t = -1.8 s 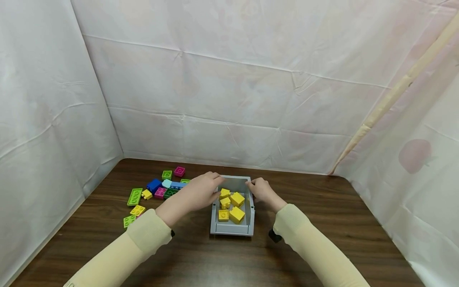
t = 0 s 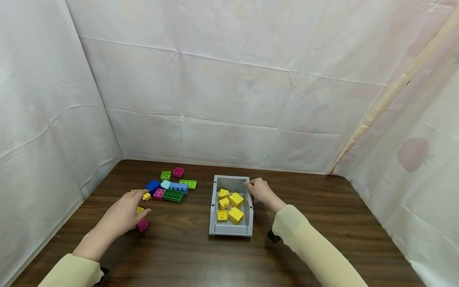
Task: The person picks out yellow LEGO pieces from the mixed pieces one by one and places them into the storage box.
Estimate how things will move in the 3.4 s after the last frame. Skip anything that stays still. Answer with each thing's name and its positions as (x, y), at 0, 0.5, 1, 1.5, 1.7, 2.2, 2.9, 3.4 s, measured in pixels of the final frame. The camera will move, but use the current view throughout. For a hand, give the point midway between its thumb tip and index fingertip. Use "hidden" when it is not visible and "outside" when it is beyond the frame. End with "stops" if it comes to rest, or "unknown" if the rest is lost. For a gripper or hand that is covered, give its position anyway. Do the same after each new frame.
yellow square LEGO brick: (139, 210) (137, 209) (139, 210) (141, 210) (141, 211) (143, 207) (153, 192) (165, 187)
left hand: (145, 203) (137, 209) (140, 209) (139, 212) (139, 213) (140, 209) (152, 195) (165, 189)

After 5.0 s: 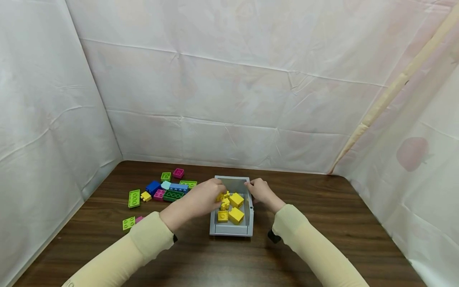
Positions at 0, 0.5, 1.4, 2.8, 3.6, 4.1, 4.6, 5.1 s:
yellow square LEGO brick: (220, 197) (226, 206) (228, 218) (228, 220) stops
left hand: (223, 202) (228, 211) (227, 222) (227, 223) (229, 221) (230, 217) (228, 209) (219, 201)

